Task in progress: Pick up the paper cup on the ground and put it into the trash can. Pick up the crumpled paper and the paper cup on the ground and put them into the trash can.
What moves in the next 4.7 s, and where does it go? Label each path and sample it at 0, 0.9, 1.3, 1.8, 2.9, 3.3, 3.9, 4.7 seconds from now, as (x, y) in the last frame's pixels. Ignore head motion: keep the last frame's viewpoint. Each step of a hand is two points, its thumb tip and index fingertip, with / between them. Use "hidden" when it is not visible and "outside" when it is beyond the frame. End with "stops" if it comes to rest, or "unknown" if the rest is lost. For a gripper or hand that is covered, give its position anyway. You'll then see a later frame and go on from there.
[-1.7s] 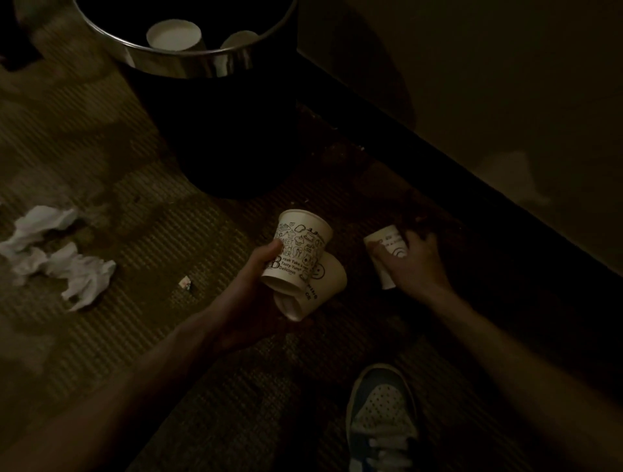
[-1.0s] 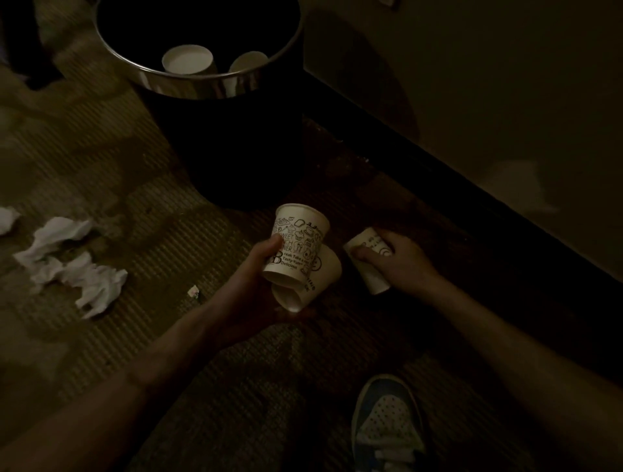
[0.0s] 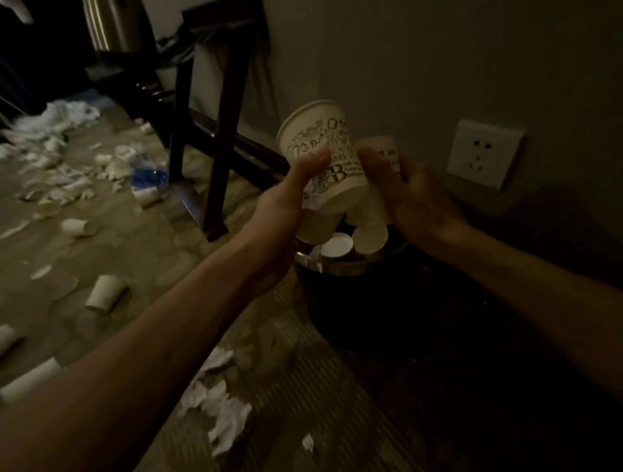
doodle-printed paper cup: (323, 158) (335, 212) (335, 212) hidden hidden hidden hidden hidden
long crumpled white tissue: (216, 401) (216, 401) (216, 401) (202, 394) (195, 462) outside outside outside
tiny paper scrap: (309, 443) (309, 443) hidden hidden hidden hidden (300, 445) outside
left hand: (334, 153)/(350, 171) (303, 215)/(282, 235) (179, 418)/(142, 447) (181, 381)/(188, 351) (184, 422)/(185, 427) (199, 424)/(218, 422) (210, 424)/outside (233, 467)/outside
right hand: (362, 145)/(354, 168) (340, 251)/(346, 249) (233, 405)/(239, 394) (212, 412)/(210, 401) (233, 406)/(221, 423) (231, 395)/(209, 420) (302, 447)/(305, 433) outside

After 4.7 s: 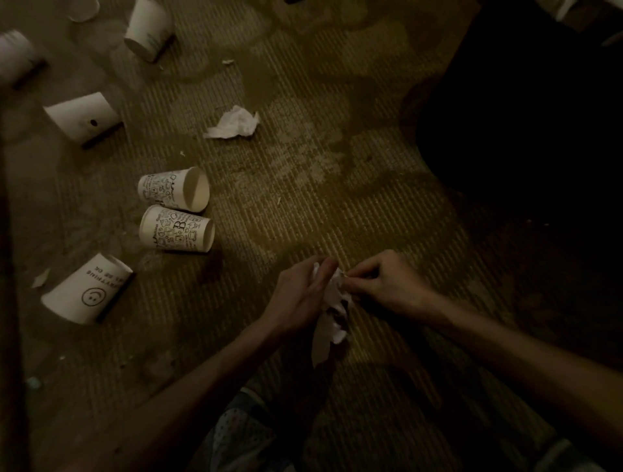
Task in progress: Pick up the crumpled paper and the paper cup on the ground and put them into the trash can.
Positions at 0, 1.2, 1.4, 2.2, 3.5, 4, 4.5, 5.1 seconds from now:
long crumpled white tissue: (332, 309) (292, 246) (272, 198) (187, 183) (173, 244) (170, 277) (178, 270) (357, 163)
small crumpled white tissue: (234, 124) (234, 124) (234, 124) (225, 128) (172, 234) hidden hidden hidden
doodle-printed paper cup: (177, 230) (177, 230) (177, 230) (177, 230) (177, 230) (177, 230) (200, 248) outside
left hand: (331, 257)/(338, 276) (287, 232)/(296, 227) (260, 169)/(282, 161) (159, 132)/(183, 170) (63, 203)/(159, 210) (126, 243)/(136, 244) (157, 220)/(171, 239) outside
right hand: (339, 280)/(338, 286) (290, 241)/(305, 237) (275, 186)/(278, 188) (212, 128)/(213, 122) (150, 223)/(150, 243) (178, 208)/(185, 210) (175, 247)/(189, 219) outside

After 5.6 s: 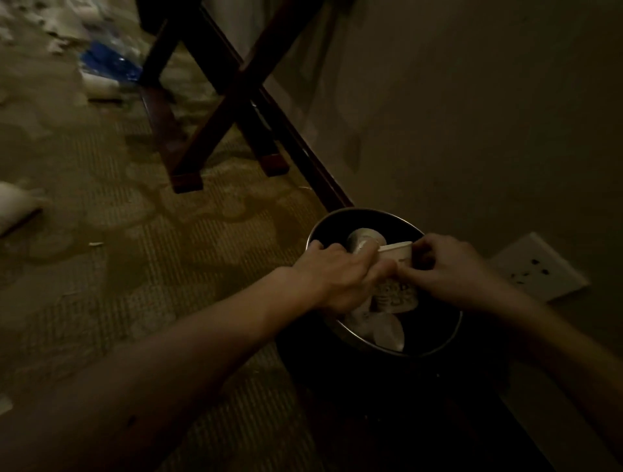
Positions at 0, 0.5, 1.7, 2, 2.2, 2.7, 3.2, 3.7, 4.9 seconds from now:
doodle-printed paper cup: outside outside outside outside outside outside outside outside (412, 282)
smiley-face paper cup: hidden hidden outside outside outside outside outside outside (372, 257)
left hand: (389, 270)/(391, 272) (303, 203)/(271, 228) outside outside outside outside outside outside (411, 236)/(391, 244)
right hand: (391, 268)/(405, 258) (309, 273)/(318, 273) outside outside outside outside outside outside (402, 282)/(407, 246)

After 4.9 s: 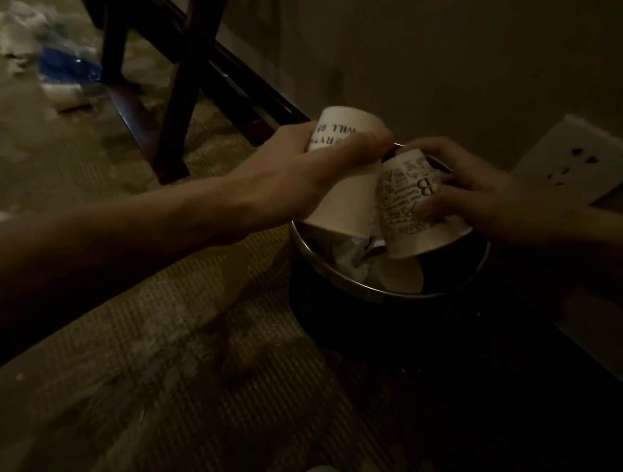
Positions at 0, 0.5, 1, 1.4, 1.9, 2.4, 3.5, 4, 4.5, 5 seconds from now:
doodle-printed paper cup: (417, 204) (440, 226) (406, 223) stops
smiley-face paper cup: (343, 170) (348, 147) (342, 121) (347, 128) (333, 199) (327, 214) hidden hidden hidden hidden
white paper cup with black spot: hidden (381, 196) (403, 149) (386, 169) stops
left hand: (394, 133)/(377, 159) (397, 90)/(379, 135) (370, 81)/(355, 92) (358, 87)/(337, 87) (365, 236)/(326, 176) (341, 219)/(322, 195) outside outside outside outside
right hand: (403, 207)/(399, 157) (426, 238)/(395, 173) (394, 169)/(393, 124) (392, 127)/(385, 98) (356, 202)/(326, 170) (316, 142)/(305, 145) outside/(9, 243) outside outside outside

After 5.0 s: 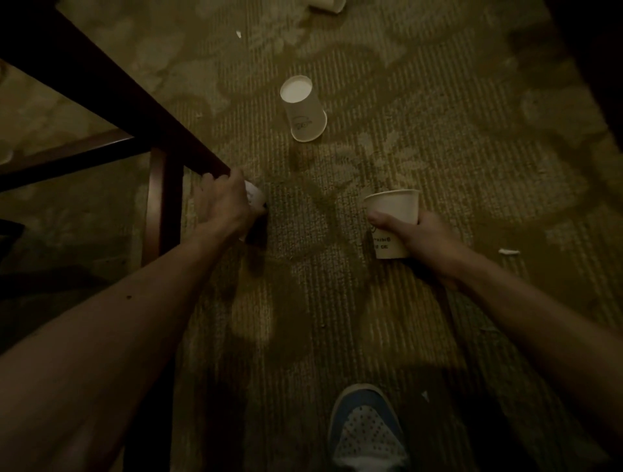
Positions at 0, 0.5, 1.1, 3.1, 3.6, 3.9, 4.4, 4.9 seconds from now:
smiley-face paper cup: (392, 223) (404, 198) (405, 155) hidden hidden hidden hidden hidden
smiley-face paper cup: (249, 198) (345, 183) (354, 168) hidden hidden hidden hidden hidden
left hand: (265, 205)/(242, 176) (350, 172)/(315, 144) (326, 107)/(299, 73) unknown
right hand: (371, 211)/(377, 213) (403, 173)/(372, 192) (406, 130)/(375, 152) unknown

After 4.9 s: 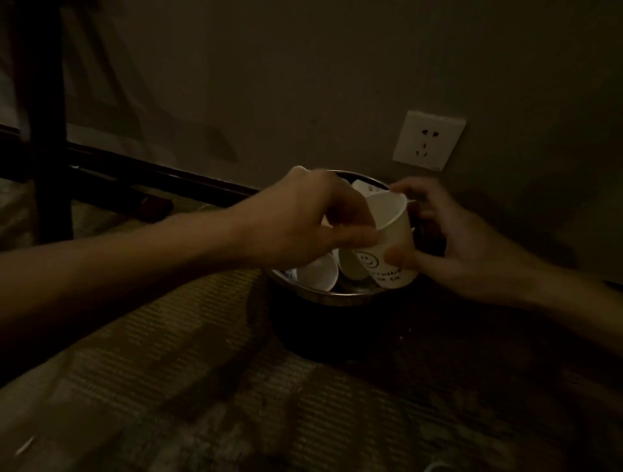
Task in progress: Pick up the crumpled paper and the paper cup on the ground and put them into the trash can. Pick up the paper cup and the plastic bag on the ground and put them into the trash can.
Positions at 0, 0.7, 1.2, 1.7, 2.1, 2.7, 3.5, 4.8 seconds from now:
smiley-face paper cup: (384, 240) (377, 263) (354, 246) hidden hidden hidden hidden hidden
left hand: (377, 230)/(377, 231) (378, 303)/(366, 227) (279, 140)/(248, 187) unknown
right hand: (391, 255)/(386, 182) (384, 278)/(364, 231) (321, 163)/(333, 175) unknown

